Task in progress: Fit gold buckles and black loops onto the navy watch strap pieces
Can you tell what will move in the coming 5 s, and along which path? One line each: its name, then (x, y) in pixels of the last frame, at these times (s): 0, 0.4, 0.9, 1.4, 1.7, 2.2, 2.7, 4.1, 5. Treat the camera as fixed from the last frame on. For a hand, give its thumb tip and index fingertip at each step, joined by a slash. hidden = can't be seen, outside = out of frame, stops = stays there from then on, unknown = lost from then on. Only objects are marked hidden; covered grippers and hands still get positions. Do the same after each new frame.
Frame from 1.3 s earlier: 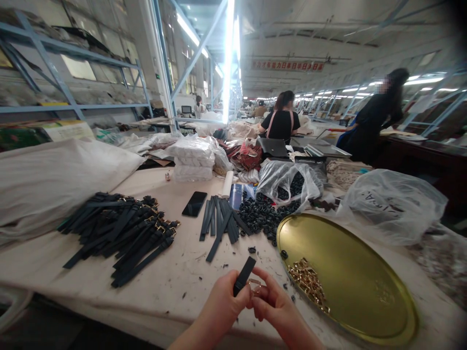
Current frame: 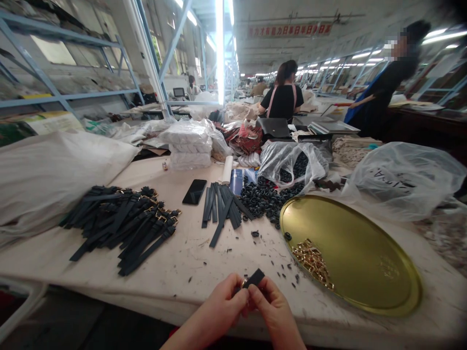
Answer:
navy strap piece: (253, 280) (254, 290) (258, 289) (256, 301) (258, 290) (237, 257) (241, 278) (244, 299) (247, 316)
gold buckle: (244, 283) (245, 293) (249, 299) (248, 306) (245, 287) hidden hidden hidden (267, 307)
small black loop: (255, 234) (255, 234) (255, 234) (255, 234) (255, 234) (251, 234) (252, 270) (245, 292) (251, 315)
left hand: (249, 291)/(247, 297) (249, 297)/(246, 304) (254, 302)/(251, 309) (253, 316)/(246, 318) (252, 295)/(242, 295) (240, 257)/(238, 265) (243, 283)/(240, 295) (248, 291)/(243, 295) (245, 327)/(251, 328)
right hand: (251, 286)/(249, 292) (253, 292)/(252, 299) (258, 290)/(258, 299) (251, 305)/(258, 308) (251, 295)/(256, 300) (252, 237)/(253, 239) (250, 272)/(252, 268) (248, 293)/(253, 294) (257, 306)/(255, 315)

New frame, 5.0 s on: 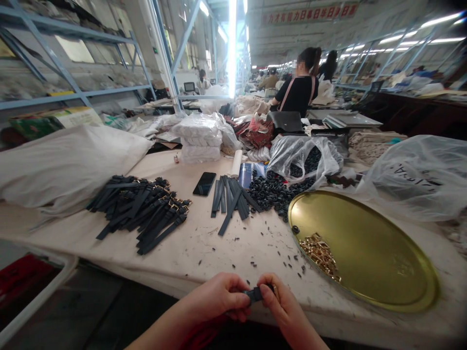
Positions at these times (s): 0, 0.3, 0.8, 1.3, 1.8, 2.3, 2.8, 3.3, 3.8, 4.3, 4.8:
navy strap piece: (252, 295) (254, 299) (252, 300) (251, 302) (254, 302) (252, 311) (257, 309) (251, 309) (254, 309) (254, 307) (226, 270)
gold buckle: (271, 289) (271, 294) (271, 300) hidden hidden hidden (268, 310) (270, 307) (270, 302) (271, 308) (244, 267)
small black loop: (257, 294) (257, 299) (254, 300) (253, 301) (253, 302) (254, 307) (255, 313) (254, 311) (257, 310) (256, 309) (236, 266)
left hand: (250, 303)/(256, 305) (251, 309)/(260, 306) (248, 312)/(248, 321) (250, 311)/(256, 324) (251, 312)/(250, 328) (248, 317)/(243, 341) (252, 313)/(254, 332) (246, 317)/(242, 336) (250, 318)/(248, 337) (251, 319)/(253, 336) (233, 275)/(222, 286)
right hand: (262, 287)/(260, 295) (261, 292)/(259, 301) (259, 294)/(257, 303) (258, 301)/(255, 308) (260, 305)/(254, 307) (259, 312)/(254, 317) (261, 313)/(253, 304) (261, 308)/(253, 297) (262, 303)/(253, 295) (261, 309)/(251, 297) (233, 272)/(232, 264)

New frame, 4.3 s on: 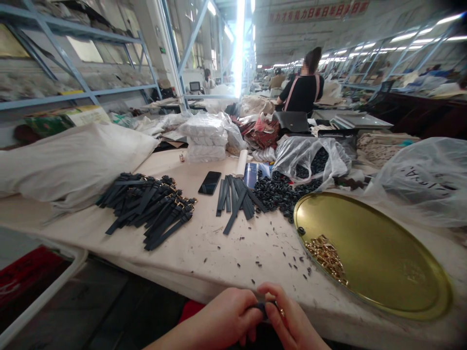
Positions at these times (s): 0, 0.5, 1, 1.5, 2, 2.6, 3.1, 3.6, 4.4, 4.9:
navy strap piece: (260, 305) (232, 269) (214, 245) (174, 230) stops
navy strap piece: (233, 216) (233, 216) (233, 216) (239, 195) (272, 236) (277, 263) (281, 264) (275, 258) (268, 257) (266, 270)
gold buckle: (277, 306) (250, 266) (226, 242) (197, 213) stops
gold buckle: hidden hidden hidden hidden hidden hidden hidden (324, 242) (279, 270) (273, 268)
small black loop: (263, 307) (242, 265) (221, 242) hidden hidden hidden hidden hidden hidden hidden
small black loop: (301, 230) (301, 230) (301, 230) (301, 230) (300, 225) (283, 261) (271, 262) hidden hidden hidden
left hand: (257, 316)/(259, 333) (239, 272)/(228, 283) (213, 245)/(209, 255) (240, 207)/(241, 199) (260, 240)/(265, 243) (275, 267)/(272, 279) (275, 264)/(275, 255) (272, 262)/(272, 271) (277, 267)/(270, 270) (272, 273)/(270, 285)
right hand: (267, 307)/(256, 295) (238, 270)/(238, 262) (243, 255)/(238, 249) (272, 243)/(267, 241) (299, 230)/(296, 227) (285, 260)/(283, 259) (280, 265)/(277, 264) (323, 243)/(327, 252) (283, 263)/(276, 268) (274, 264)/(275, 263)

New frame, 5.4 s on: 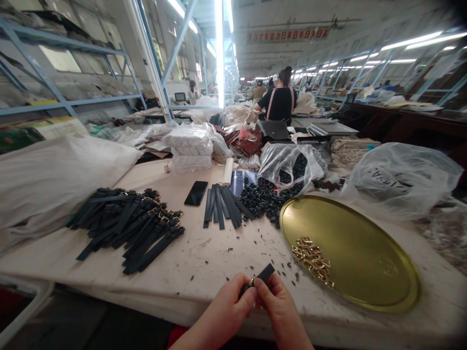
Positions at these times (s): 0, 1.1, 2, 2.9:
navy strap piece: (260, 278) (261, 297) (248, 246) (215, 277)
gold buckle: (252, 281) (253, 300) hidden hidden
small black loop: hidden hidden (259, 229) (235, 246)
left hand: (255, 290)/(255, 300) (257, 306)/(248, 315) (249, 249)/(249, 256) (224, 252)/(225, 259)
right hand: (257, 279)/(257, 287) (257, 302)/(263, 307) (266, 229)/(265, 233) (237, 249)/(234, 249)

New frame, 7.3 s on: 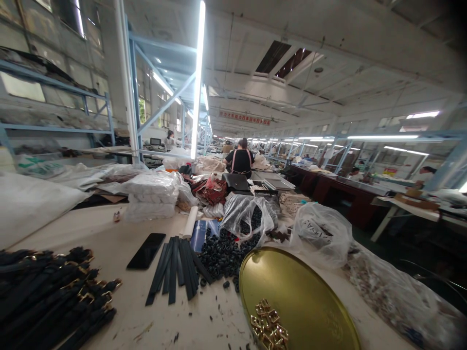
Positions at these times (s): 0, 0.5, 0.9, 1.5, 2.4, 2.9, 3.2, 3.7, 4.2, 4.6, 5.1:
navy strap piece: hidden hidden hidden hidden hidden hidden (166, 270) (186, 313) outside outside (203, 349)
small black loop: hidden hidden hidden hidden hidden hidden hidden hidden hidden (226, 282) (213, 335)

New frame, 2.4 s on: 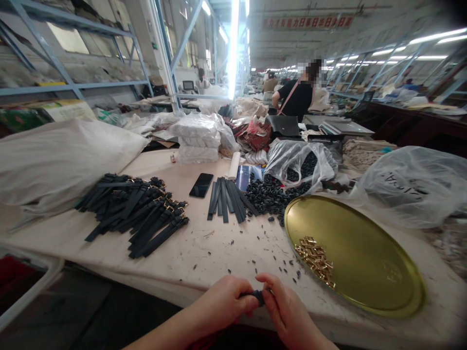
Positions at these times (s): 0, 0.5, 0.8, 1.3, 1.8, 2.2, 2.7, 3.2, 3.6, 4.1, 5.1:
navy strap piece: (255, 297) (250, 270) (227, 259) (237, 257) stops
navy strap piece: hidden hidden (217, 198) (239, 228) (234, 263) (232, 264) (256, 252) (255, 257) (258, 261) (257, 272) (260, 257)
gold buckle: hidden (253, 268) (255, 266) (258, 263) (261, 260) (261, 260) (261, 260) (261, 260) (261, 260) (261, 260) hidden
small black loop: (258, 297) (249, 270) (245, 259) (249, 260) (249, 260) (249, 260) (249, 260) (249, 260) (249, 260) (249, 260) hidden
small black loop: (261, 297) (253, 270) (249, 259) (255, 259) (255, 259) (255, 259) (255, 259) (255, 259) (255, 259) (255, 259) hidden
small black loop: hidden hidden hidden hidden hidden (270, 214) (264, 246) (259, 254) (260, 260) hidden hidden
left hand: (254, 305)/(254, 317) (248, 274)/(247, 283) (218, 203)/(216, 201) (226, 231)/(227, 231) (245, 246)/(242, 250) (240, 250)/(243, 251) (253, 256)/(252, 265) (256, 260)/(255, 271) (260, 265)/(261, 277) (251, 280)/(256, 275) (258, 265)/(257, 269)
right hand: (265, 295)/(255, 284) (255, 266)/(249, 264) (251, 257)/(250, 255) (263, 249)/(261, 236) (255, 248)/(253, 255) (269, 220)/(269, 222) (266, 247)/(265, 248) (262, 257)/(260, 259) (265, 262)/(262, 269) (269, 266)/(265, 263) (313, 239)/(307, 237)

